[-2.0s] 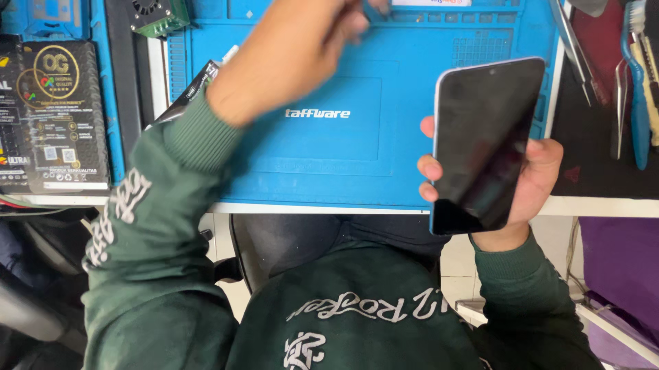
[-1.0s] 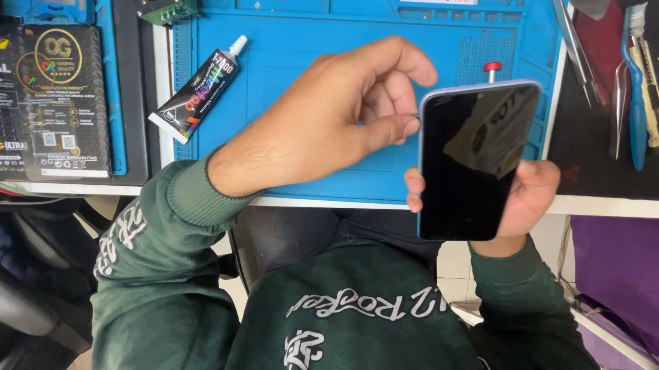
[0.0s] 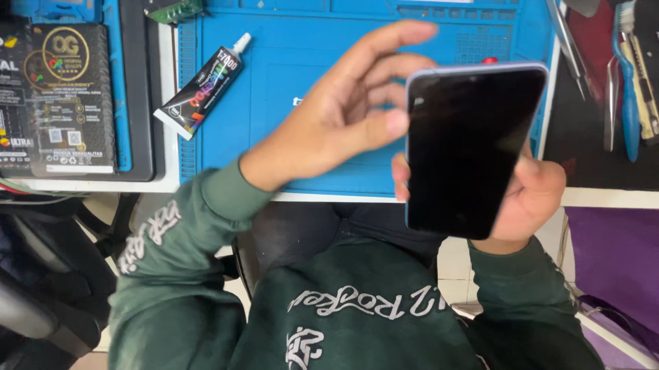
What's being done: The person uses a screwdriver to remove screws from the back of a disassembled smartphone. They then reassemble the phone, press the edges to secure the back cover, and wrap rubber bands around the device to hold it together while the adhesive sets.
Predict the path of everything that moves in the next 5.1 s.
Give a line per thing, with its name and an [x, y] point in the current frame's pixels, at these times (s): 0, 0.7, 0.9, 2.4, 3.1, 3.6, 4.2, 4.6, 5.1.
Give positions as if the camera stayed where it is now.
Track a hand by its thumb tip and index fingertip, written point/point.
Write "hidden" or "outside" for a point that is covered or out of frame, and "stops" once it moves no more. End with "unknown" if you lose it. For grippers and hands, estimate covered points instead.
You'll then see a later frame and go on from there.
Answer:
light blue Redmi smartphone: [471, 150] [419, 138] [414, 132] [419, 136] [416, 137] [401, 107] [389, 99] stops
left hand: [409, 131]/[424, 63] [404, 149]/[404, 75] [402, 140]/[400, 70] [405, 147]/[400, 83] [401, 152]/[392, 75] [381, 145]/[377, 68] [385, 147]/[372, 90] [385, 146]/[363, 86] [383, 147]/[361, 89]
right hand: [521, 162]/[458, 101] [478, 146]/[446, 83] [474, 138]/[440, 84] [475, 132]/[425, 106] [474, 135]/[426, 104] [418, 153]/[427, 116] [423, 169]/[475, 82] [411, 168]/[444, 91] [415, 162]/[438, 98]

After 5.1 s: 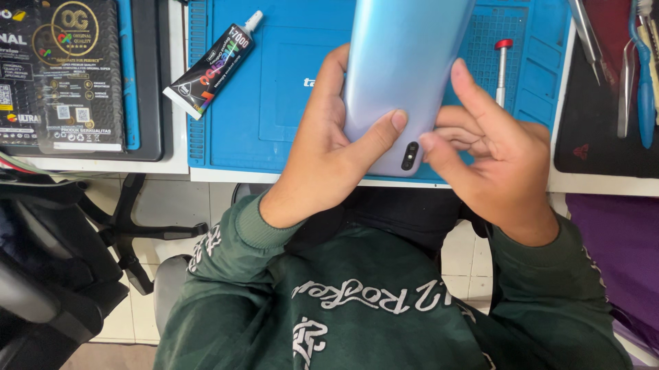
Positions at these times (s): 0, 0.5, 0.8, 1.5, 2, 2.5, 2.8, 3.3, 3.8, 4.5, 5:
light blue Redmi smartphone: [404, 70] [375, 55] [423, 86] [400, 99] [397, 106] [397, 111] [406, 62] [316, 79] [338, 80] [431, 104] [422, 74]
yellow rubber band: hidden hidden hidden hidden hidden hidden hidden hidden hidden [460, 155] [425, 135]
left hand: [399, 119]/[376, 58] [393, 111]/[358, 67] [392, 126]/[409, 76] [357, 124]/[393, 100] [355, 131]/[403, 116] [359, 138]/[415, 126] [299, 83]/[329, 55] [264, 95]/[242, 57] [278, 90]/[260, 45] [378, 145]/[414, 116] [355, 129]/[400, 90]
right hand: [431, 137]/[458, 66] [425, 111]/[436, 109] [498, 106]/[503, 102] [457, 70]/[459, 69] [475, 9]/[473, 7] [461, 33]/[461, 24] [447, 41]/[456, 36] unknown

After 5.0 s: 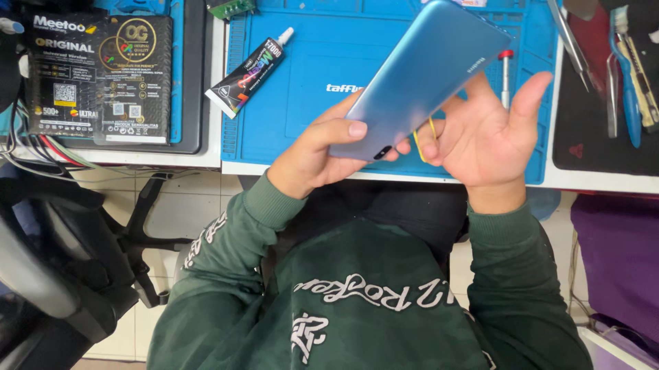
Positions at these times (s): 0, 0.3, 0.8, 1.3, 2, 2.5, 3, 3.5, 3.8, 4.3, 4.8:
light blue Redmi smartphone: [420, 82] [420, 85] [467, 98] [479, 138] [408, 17] [372, 11] [400, 142] [400, 53] [397, 38] [380, 31] [406, 138]
yellow rubber band: [424, 139] [449, 126] [404, 120] [421, 136] [422, 134] [421, 141] [425, 96] [391, 79] [384, 76] [380, 94] [394, 121]
left hand: [361, 127]/[401, 97] [371, 135]/[385, 112] [420, 153]/[376, 104] [411, 141]/[412, 136] [366, 80]/[363, 15] [340, 86]/[356, 12] [339, 159]/[371, 123] [366, 112]/[370, 5] [364, 111]/[354, 19] [340, 127]/[367, 27] [330, 167]/[394, 106]
right hand: [554, 73]/[449, 77] [625, 38]/[490, 21] [432, 159]/[436, 129] [433, 189]/[442, 116] [483, 213]/[466, 201] [553, 296]/[491, 248] [631, 73]/[453, 80] [405, 161]/[394, 109] [417, 143]/[411, 140] [528, 165]/[467, 173] [588, 30]/[442, 59]

